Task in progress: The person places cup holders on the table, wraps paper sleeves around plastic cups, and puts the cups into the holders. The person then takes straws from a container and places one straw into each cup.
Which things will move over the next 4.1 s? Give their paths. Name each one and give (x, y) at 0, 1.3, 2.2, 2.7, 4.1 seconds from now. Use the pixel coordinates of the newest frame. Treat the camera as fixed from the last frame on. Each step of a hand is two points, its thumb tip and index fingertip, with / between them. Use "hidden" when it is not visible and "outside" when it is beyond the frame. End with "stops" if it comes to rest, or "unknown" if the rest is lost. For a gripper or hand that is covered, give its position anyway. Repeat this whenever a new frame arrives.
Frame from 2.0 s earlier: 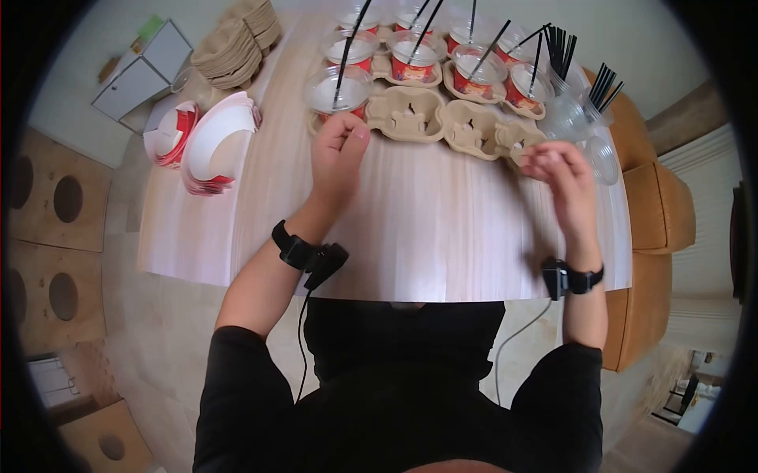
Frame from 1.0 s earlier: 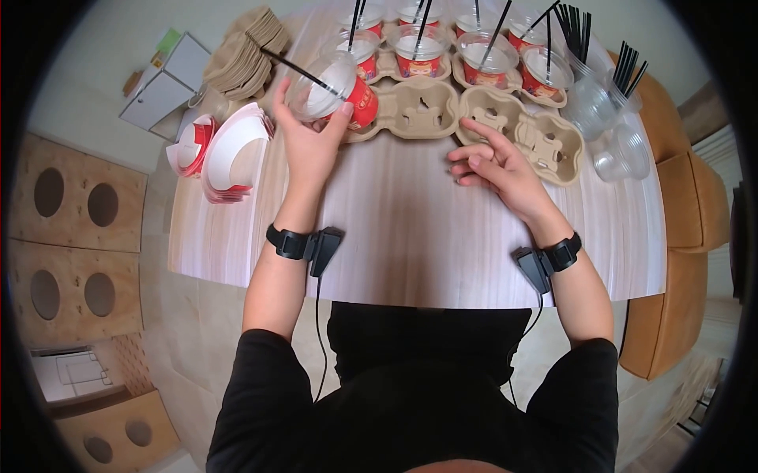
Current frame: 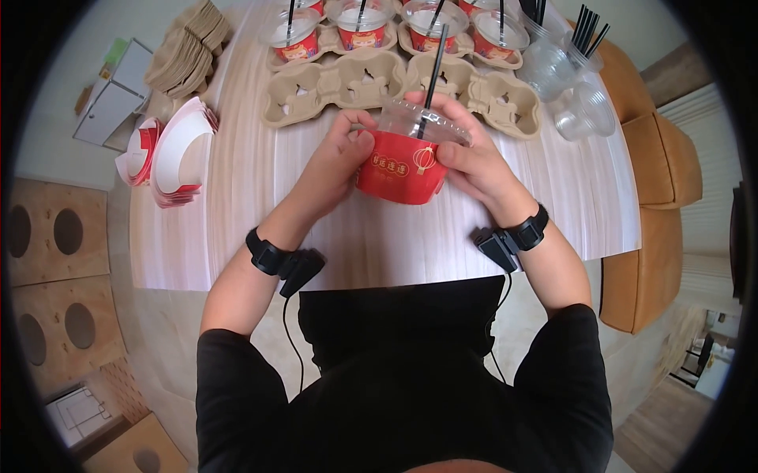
clear plastic cup: (412, 148) (431, 134) (412, 155) (402, 183) (390, 177)
red paper sleeve with lantern print: (402, 169) (174, 122) (179, 150) stops
black straw: (434, 80) (452, 95) (430, 109) (465, 121) (560, 31)
clear plastic lid: (424, 121) (448, 106) (426, 128) (422, 162) (407, 151)
left hand: (362, 130)/(374, 123) (155, 147)/(163, 132) (390, 176)/(377, 107) (386, 174)/(417, 133) (381, 162)/(406, 120)
right hand: (439, 145)/(410, 99) (478, 136)/(432, 84) (431, 166)/(414, 105) (485, 103)/(449, 107) (579, 11)/(585, 20)

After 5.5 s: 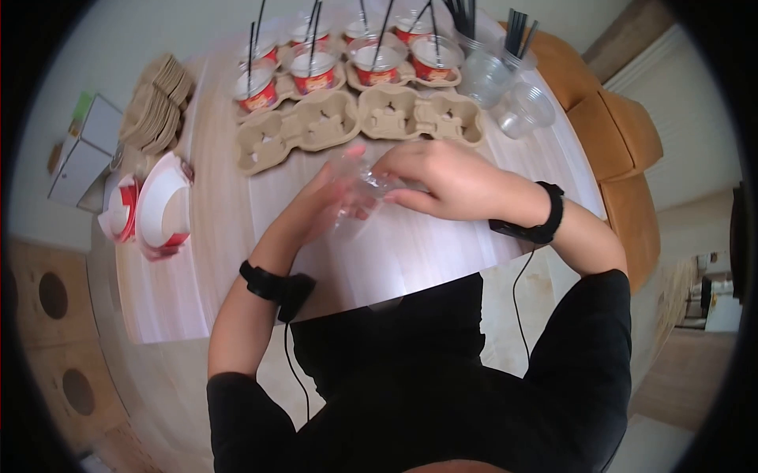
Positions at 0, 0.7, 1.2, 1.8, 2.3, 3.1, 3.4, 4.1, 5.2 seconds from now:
clear plastic cup: (354, 201) (363, 208) (360, 195) (540, 95) (528, 108) (528, 108) (528, 108) (528, 108) hidden
clear plastic lid: (371, 182) (499, 56) (493, 62) (484, 72) (484, 72) (484, 72) (484, 72) (484, 72) hidden
brown pulp cup holder: (297, 131) (297, 131) (297, 131) (297, 131) (297, 131) (302, 127) (327, 109) (334, 142) (154, 117)
brown pulp cup holder: (422, 116) (422, 116) (422, 116) (422, 116) (422, 116) (442, 116) (403, 141) (338, 148) (161, 122)
left hand: (342, 182)/(362, 151) (347, 195)/(370, 155) (335, 175)/(369, 162) (350, 186)/(375, 184) (277, 159)/(309, 163) (244, 144)/(245, 139) (261, 143)/(269, 137) (266, 137)/(270, 147) (135, 149)/(143, 139)
right hand: (397, 196)/(383, 175) (518, 56)/(520, 59) (458, 97)/(454, 84) (570, 112)/(571, 106) (551, 126)/(547, 108) (497, 137)/(495, 133) (474, 148)/(474, 121) (411, 123)/(401, 135) (415, 127)/(403, 131)

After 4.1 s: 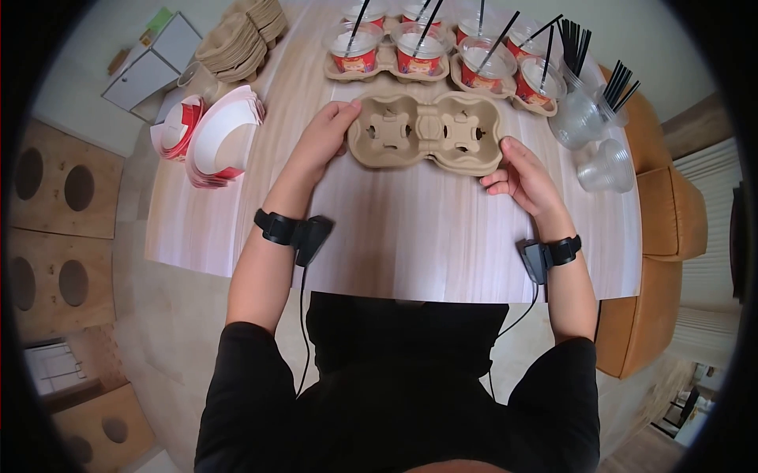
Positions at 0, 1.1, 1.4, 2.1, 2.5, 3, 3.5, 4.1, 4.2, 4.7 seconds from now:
brown pulp cup holder: (424, 131) (248, 46) (282, 32) (294, 44) stops
brown pulp cup holder: (425, 138) (250, 53) (285, 36) (297, 49) stops
red Lucky Day paper sleeve: (533, 95) (533, 95) (533, 95) (533, 95) (533, 95) (533, 95) (532, 93) (525, 90) (524, 89) (523, 79)
left hand: (358, 102)/(357, 113) (213, 71)/(226, 63) (247, 50)/(254, 51) (265, 60)/(268, 66) (255, 45)/(258, 54) (401, 103)/(393, 119) (400, 106)/(396, 121) (414, 111)/(410, 125) stops

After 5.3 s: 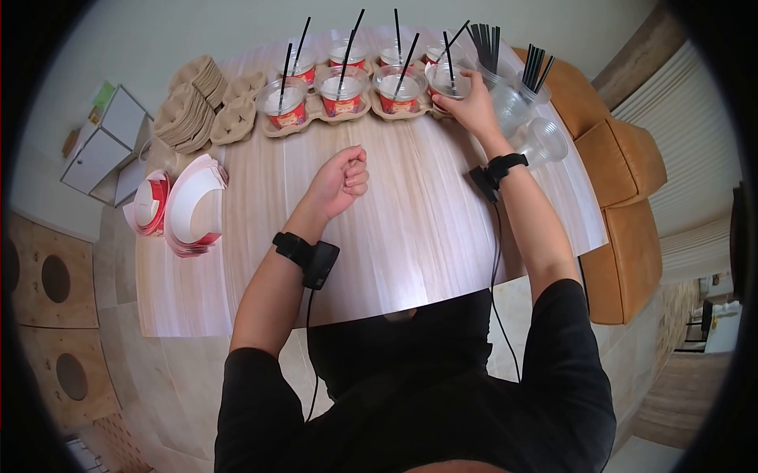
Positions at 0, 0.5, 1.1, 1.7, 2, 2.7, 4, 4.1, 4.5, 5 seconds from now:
clear plastic cup: (449, 86) (432, 124) (406, 179) (428, 163) (417, 186) (409, 190) (405, 184) (399, 194) (395, 212) (384, 215)
red Lucky Day paper sleeve: (444, 96) (427, 116) (399, 190) (359, 151) (349, 197) (199, 177) (194, 202) stops
black straw: (449, 59) (459, 86) (417, 127) (439, 130) (414, 154) (405, 158) (421, 147) (418, 164) (460, 144) (519, 42)
clear plastic lid: (450, 78) (448, 108) (415, 158) (436, 142) (417, 171) (410, 173) (414, 165) (411, 177) (410, 202) (405, 206)
left hand: (359, 149)/(358, 159) (360, 152)/(361, 161) (398, 186)/(398, 156) (312, 148)/(325, 141) (319, 194)/(325, 165) (184, 169)/(182, 169) (398, 165)/(399, 147) (394, 169)/(405, 157) (395, 197)/(414, 189) (390, 198)/(413, 197)
right hand: (436, 98)/(464, 74) (455, 129)/(458, 99) (437, 180)/(415, 145) (449, 155)/(432, 134) (433, 192)/(411, 156) (432, 183)/(403, 158) (439, 177)/(421, 155) (428, 172)/(412, 159) (480, 124)/(471, 118) (524, 27)/(527, 28)

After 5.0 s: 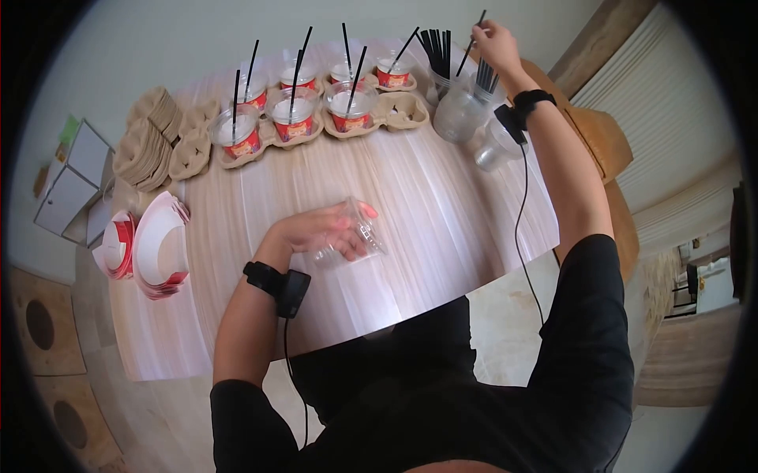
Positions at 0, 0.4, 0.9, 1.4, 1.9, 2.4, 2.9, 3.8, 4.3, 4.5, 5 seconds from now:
clear plastic cup: (346, 238) (346, 234) (347, 217) (354, 224) (347, 220) (346, 220) (340, 202) (499, 141) stops
black straw: (470, 44) (449, 56) hidden hidden hidden hidden hidden hidden hidden hidden hidden
clear plastic lid: (365, 227) (365, 225) (359, 199) (374, 213) (448, 92) (459, 104) (459, 110) stops
left hand: (349, 221)/(374, 215) (349, 218)/(372, 211) (328, 188)/(365, 189) (350, 202)/(377, 198) (342, 197)/(375, 197) (342, 194)/(374, 198) (318, 169)/(361, 178) (286, 167)/(278, 185) (293, 166)/(290, 179) (300, 165)/(308, 163) (374, 139)/(332, 106)
right hand: (475, 27)/(478, 28) (452, 52)/(454, 52) (393, 217)/(383, 195) (413, 229)/(412, 226) (455, 112)/(448, 112) (461, 106)/(451, 106) (390, 180)/(380, 186) (513, 145)/(516, 142) (406, 140)/(398, 122) (410, 136)/(404, 117) (407, 138)/(401, 129)

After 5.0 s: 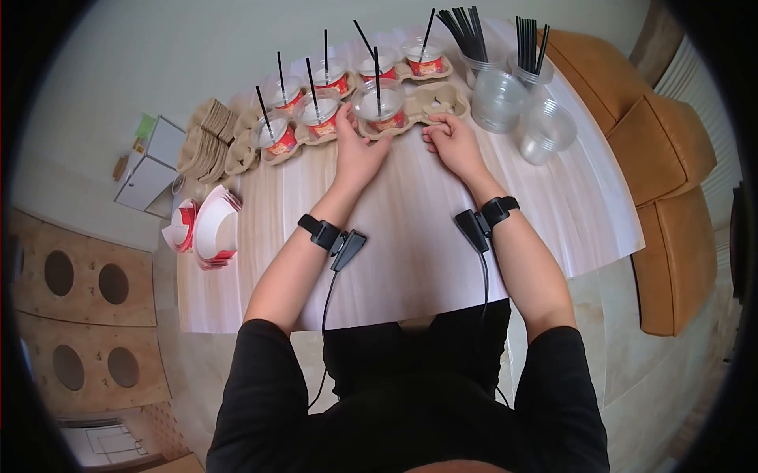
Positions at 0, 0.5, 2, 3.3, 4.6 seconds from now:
clear plastic cup: (380, 106) (384, 110) (383, 212) (379, 207) (363, 212)
red Get Rich paper sleeve: (384, 121) (390, 123) (381, 223) (376, 215) (358, 221)
black straw: (378, 80) (380, 83) (395, 161) (437, 38) hidden
clear plastic lid: (379, 98) (384, 102) (387, 187) (383, 182) (388, 153)
left hand: (391, 135)/(348, 105) (402, 127)/(361, 95) (359, 186)/(383, 168) (353, 179)/(378, 179) (338, 175)/(378, 166)
right hand: (432, 131)/(428, 120) (439, 127)/(433, 123) (395, 161)/(388, 161) (439, 33)/(439, 29) (403, 157)/(397, 164)

